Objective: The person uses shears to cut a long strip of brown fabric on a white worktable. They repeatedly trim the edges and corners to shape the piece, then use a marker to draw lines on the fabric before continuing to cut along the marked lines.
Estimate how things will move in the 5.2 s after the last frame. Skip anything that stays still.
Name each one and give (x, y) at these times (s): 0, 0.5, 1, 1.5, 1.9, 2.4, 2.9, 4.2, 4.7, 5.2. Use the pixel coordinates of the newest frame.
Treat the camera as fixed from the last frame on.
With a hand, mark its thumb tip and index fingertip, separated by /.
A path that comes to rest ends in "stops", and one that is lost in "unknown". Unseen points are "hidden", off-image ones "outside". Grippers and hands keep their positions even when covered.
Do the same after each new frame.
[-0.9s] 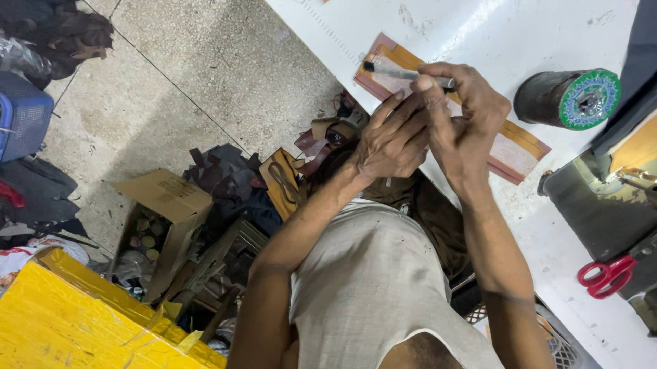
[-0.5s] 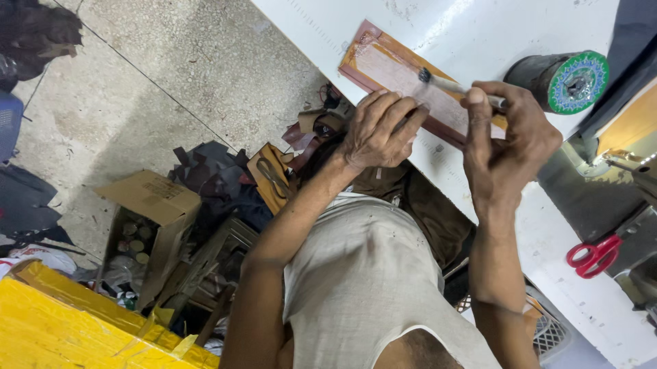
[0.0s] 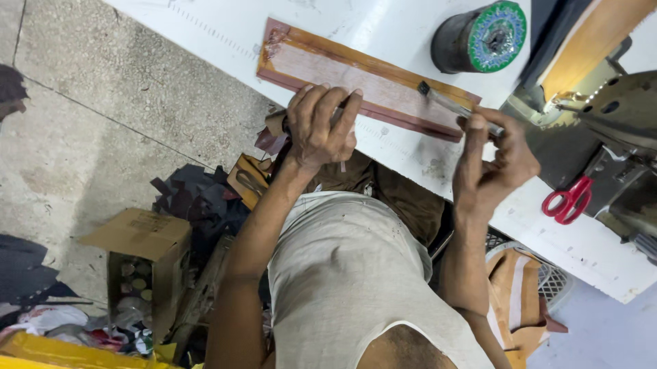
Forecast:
glue brush with grey handle: (460, 109) (478, 131) (536, 60) (495, 125) (485, 135) (489, 128) (435, 100) outside (315, 25) (328, 20)
left hand: (351, 125)/(357, 90) (366, 122)/(367, 96) (419, 143)/(430, 125) (422, 135)/(430, 124) (420, 135)/(430, 125) (421, 143)/(427, 133) (374, 133)/(371, 106) (364, 120)/(372, 86) (368, 119)/(372, 100) (364, 117)/(370, 98)
right hand: (490, 112)/(487, 113) (494, 144)/(497, 147) (565, 67)/(571, 62) (513, 126)/(511, 131) (505, 143)/(501, 150) (508, 132)/(506, 138) (459, 101)/(456, 107) (340, 3)/outside (330, 26)/(333, 22) (342, 24)/(342, 21)

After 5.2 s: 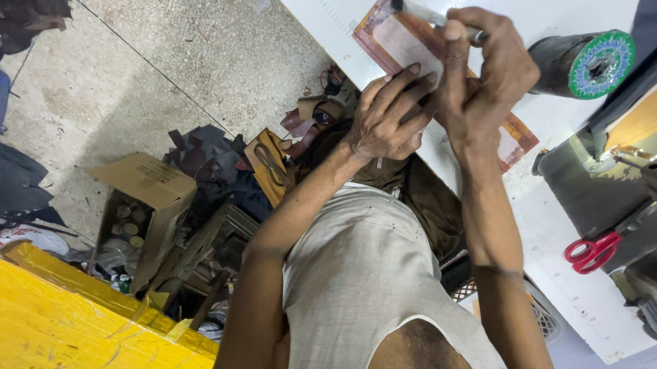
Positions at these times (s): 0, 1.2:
glue brush with grey handle: (437, 19) (607, 151)
long brown leather strip: (436, 74) (386, 105)
left hand: (422, 122)/(432, 105) (446, 127)/(416, 101)
right hand: (451, 27)/(449, 24) (655, 180)/(640, 164)

